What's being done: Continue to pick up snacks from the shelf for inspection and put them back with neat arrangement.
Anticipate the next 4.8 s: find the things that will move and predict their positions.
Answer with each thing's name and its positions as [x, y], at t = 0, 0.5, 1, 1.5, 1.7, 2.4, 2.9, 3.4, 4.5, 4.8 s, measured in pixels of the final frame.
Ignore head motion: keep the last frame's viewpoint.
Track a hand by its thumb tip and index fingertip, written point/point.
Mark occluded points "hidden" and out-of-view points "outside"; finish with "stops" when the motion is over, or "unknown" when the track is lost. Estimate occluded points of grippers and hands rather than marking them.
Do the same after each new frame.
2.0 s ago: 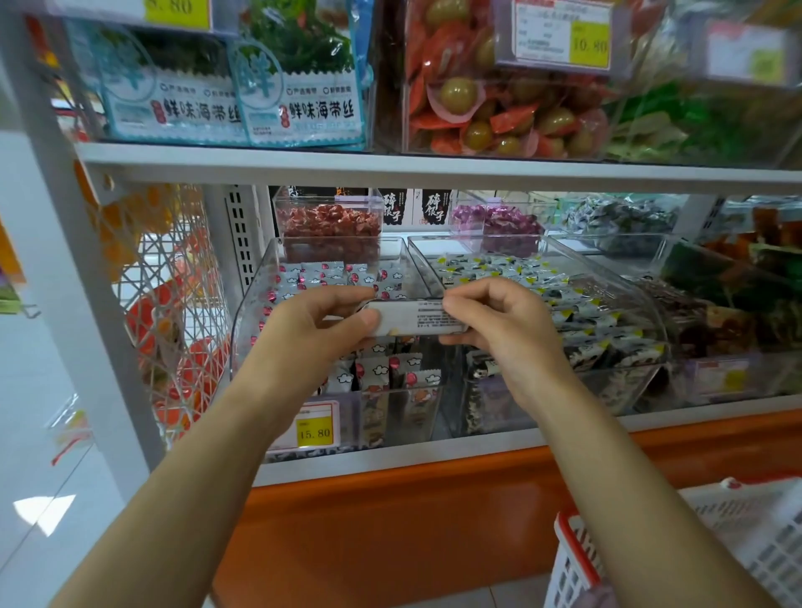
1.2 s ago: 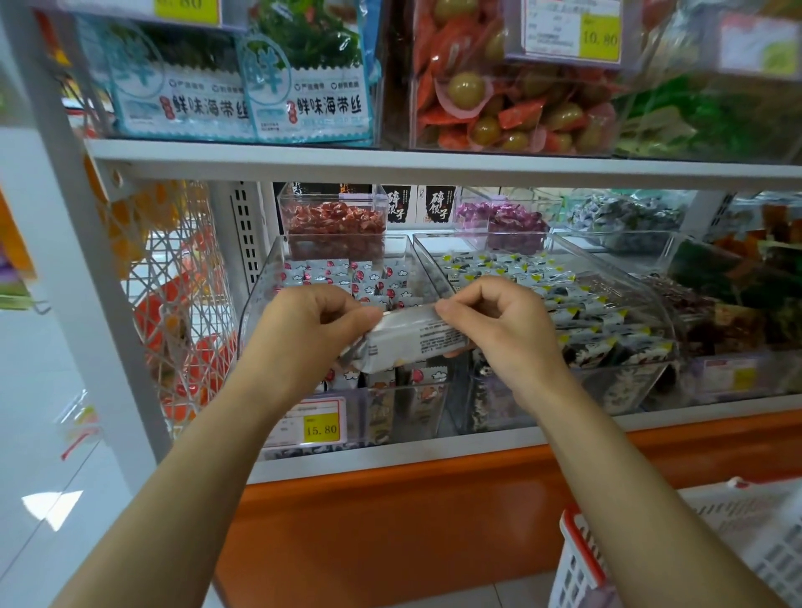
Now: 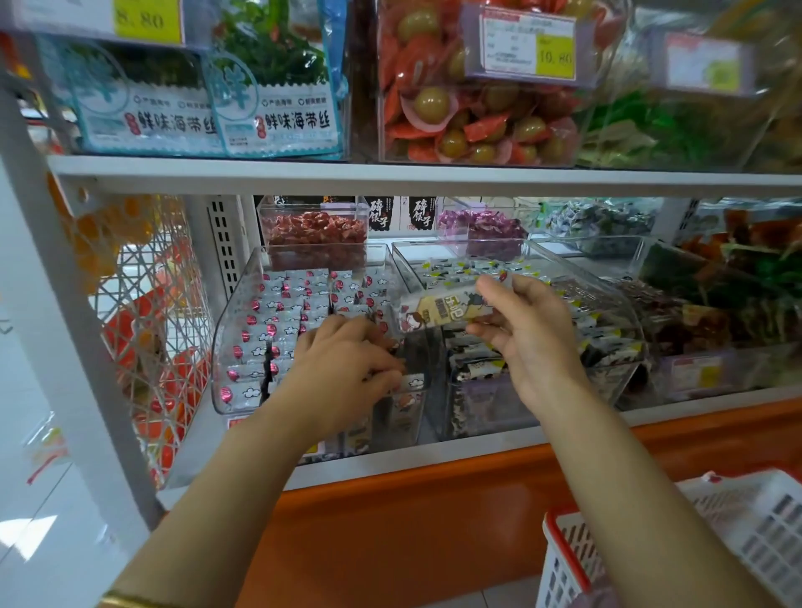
small white and yellow snack bar packet: [447, 306] [443, 331] [406, 351] [394, 355] [394, 355] [394, 355] [394, 355] [394, 355] hidden hidden
small white and yellow snack bar packet: hidden hidden hidden hidden hidden [405, 305] [379, 305] [365, 309] [365, 348] [356, 353]
left hand: [405, 365]/[411, 362] [393, 354]/[392, 341] [384, 332]/[377, 326] [359, 324]/[367, 323] [358, 327]/[366, 325] [358, 312]/[360, 294] [323, 294]/[324, 306] [307, 312]/[320, 301] [336, 331]/[340, 342] [321, 326]/[331, 346]
right hand: [478, 281]/[483, 284] [467, 295]/[474, 304] [387, 340]/[408, 317] [406, 338]/[389, 333] [374, 341]/[373, 331] [452, 272]/[448, 279] [426, 315]/[421, 302] [423, 316]/[423, 286] [387, 315]/[386, 337] [385, 323]/[381, 339]

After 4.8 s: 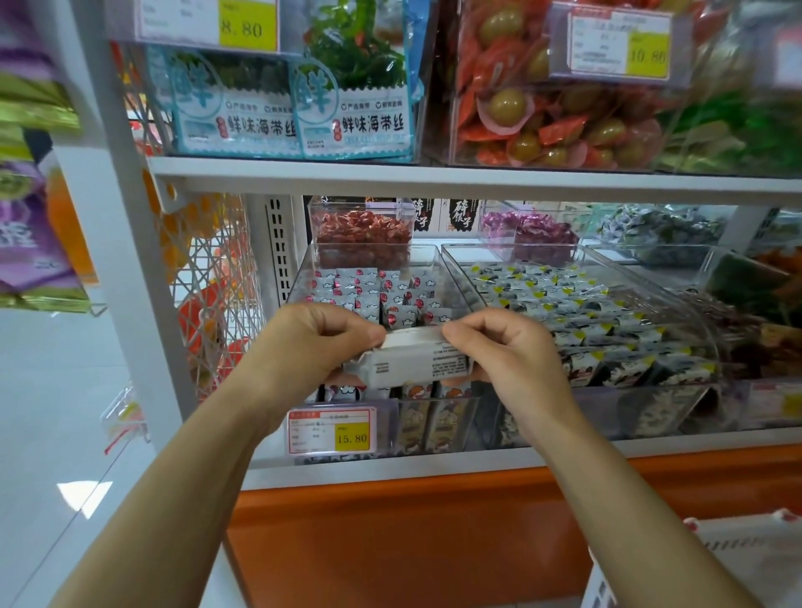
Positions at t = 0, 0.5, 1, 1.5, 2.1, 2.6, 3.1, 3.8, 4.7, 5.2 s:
small white and yellow snack bar packet: [414, 356] [430, 329] [507, 310] [471, 322] [446, 344] [441, 332] [456, 318] [452, 331] hidden hidden
small white and yellow snack bar packet: hidden hidden hidden hidden hidden hidden hidden hidden [450, 305] [467, 282]
left hand: [381, 327]/[390, 348] [386, 317]/[398, 319] [450, 339]/[438, 343] [446, 359]/[432, 335] [414, 345]/[420, 326] [399, 330]/[409, 317] [397, 321]/[408, 311] [439, 347]/[427, 342] [444, 345]/[452, 339] [415, 311]/[412, 292]
right hand: [443, 327]/[439, 343] [482, 300]/[448, 311] [514, 299]/[526, 295] [474, 310]/[478, 278] [461, 324]/[451, 339] [444, 306]/[443, 310] [475, 277]/[472, 277] [465, 304]/[464, 312] [465, 273]/[468, 280] [517, 260]/[512, 269]

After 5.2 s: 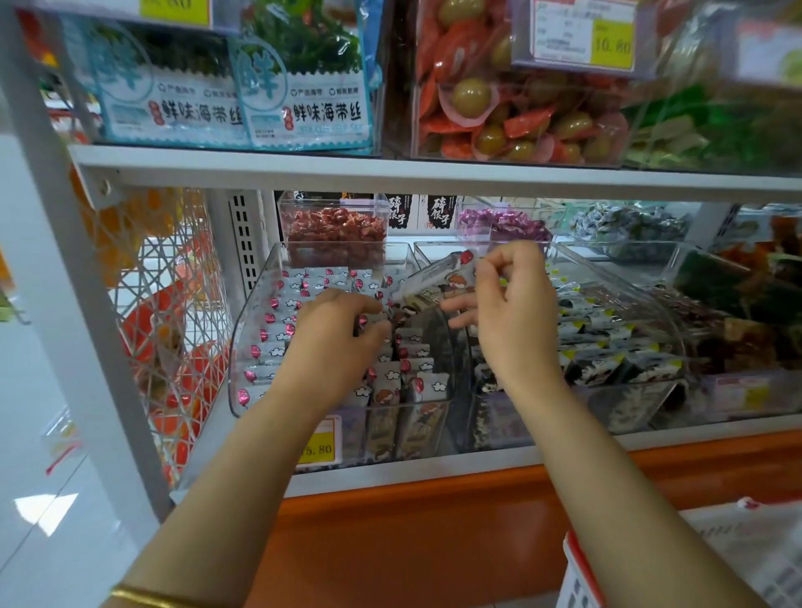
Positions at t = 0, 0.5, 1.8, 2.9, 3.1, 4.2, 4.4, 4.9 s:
small white and yellow snack bar packet: [435, 281] [417, 288] [421, 314] [418, 313] [445, 300] [417, 337] hidden hidden
left hand: [383, 312]/[380, 292] [362, 282]/[370, 299] [376, 307]/[364, 286] [383, 308]/[394, 309] [375, 279]/[388, 292] [416, 359]/[400, 318] [419, 360]/[409, 324] [419, 356]/[403, 326]
right hand: [486, 258]/[481, 267] [464, 282]/[458, 285] [451, 304]/[443, 293] [445, 299]/[445, 276] [470, 287]/[474, 279] [400, 342]/[396, 313] [409, 348]/[415, 357] [411, 311]/[407, 312]

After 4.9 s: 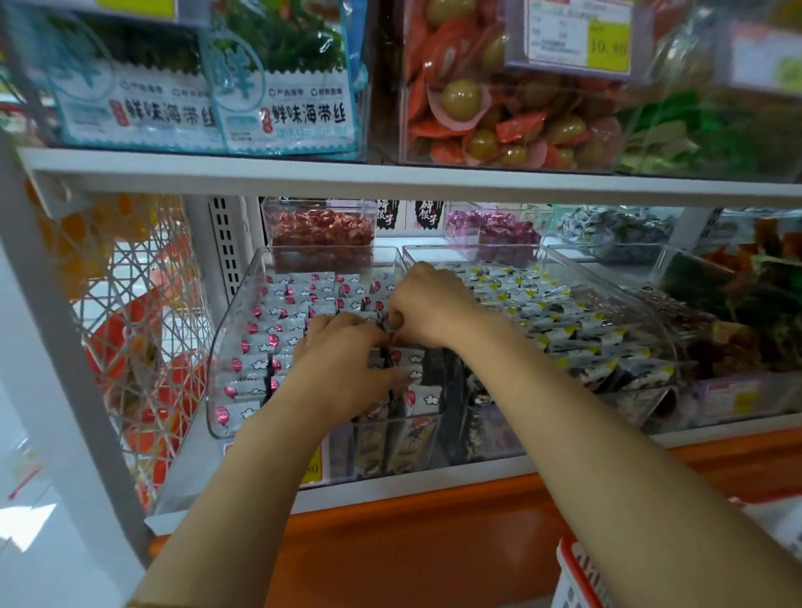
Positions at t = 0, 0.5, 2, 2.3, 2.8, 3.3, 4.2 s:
small white and yellow snack bar packet: hidden [397, 323] [411, 311] [409, 316] [429, 338] [411, 356] [449, 284]
left hand: [409, 366]/[393, 335] [403, 371]/[399, 345] [341, 301]/[351, 310] [372, 314]/[357, 310] [401, 342]/[404, 308] [375, 334]/[384, 346] [404, 350]/[394, 325]
right hand: [400, 319]/[397, 320] [404, 279]/[395, 284] [465, 319]/[465, 307] [457, 305]/[457, 314] [459, 303]/[452, 322] [439, 316]/[429, 325] [456, 278]/[479, 262]

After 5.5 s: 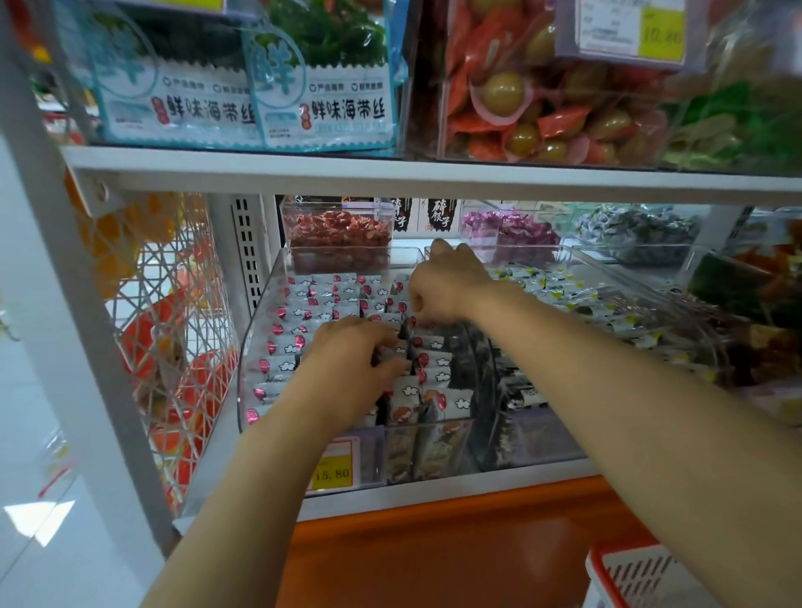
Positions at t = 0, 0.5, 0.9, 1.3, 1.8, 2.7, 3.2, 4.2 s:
small white and yellow snack bar packet: hidden [454, 269] [441, 321] [440, 313] [457, 324] [461, 332] [472, 355] [464, 360]
left hand: [404, 351]/[397, 329] [376, 314]/[372, 294] [381, 312]/[397, 321] [376, 309]/[385, 298] [392, 323]/[397, 311] [407, 324]/[401, 296] [438, 345]/[436, 326] [426, 349]/[434, 322]
right hand: [420, 302]/[417, 307] [477, 237]/[490, 246] [494, 309]/[489, 310] [494, 328]/[495, 306] [513, 306]/[505, 305] [498, 314]/[494, 298] [487, 321]/[490, 341] [494, 326]/[491, 347]

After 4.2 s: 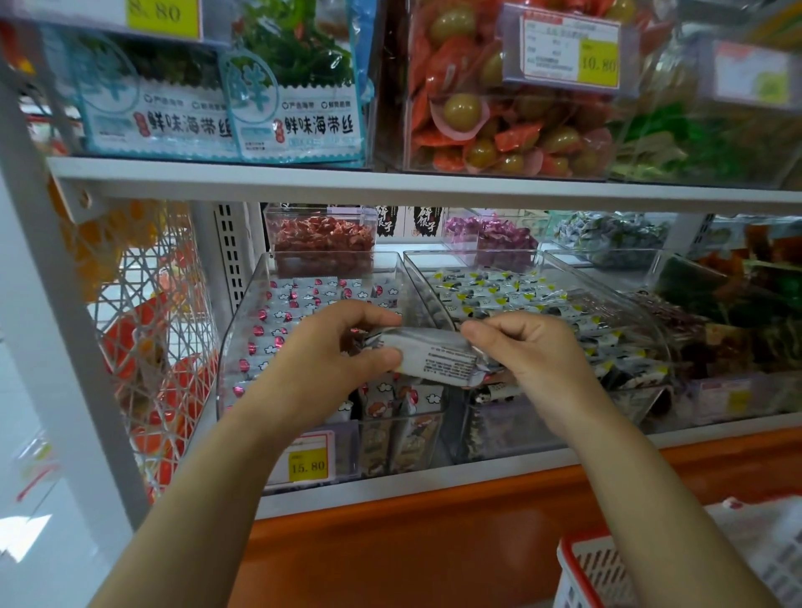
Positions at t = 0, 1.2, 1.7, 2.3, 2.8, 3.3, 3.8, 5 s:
small white and yellow snack bar packet: [430, 356] [411, 301] [393, 314] hidden hidden hidden hidden hidden
small white and yellow snack bar packet: hidden hidden hidden [389, 297] [436, 313] [422, 315] [415, 308] [429, 355]
left hand: [397, 347]/[404, 322] [408, 344]/[400, 329] [387, 347]/[370, 322] [365, 336]/[356, 314] [379, 310]/[388, 328] [373, 319]/[372, 327] [350, 318]/[352, 312] [405, 333]/[407, 344]
right hand: [460, 325]/[456, 344] [397, 299]/[408, 274] [409, 284]/[384, 296] [412, 271]/[412, 272] [488, 298]/[482, 304] [481, 324]/[474, 319] [471, 321]/[466, 313] [444, 318]/[441, 334]

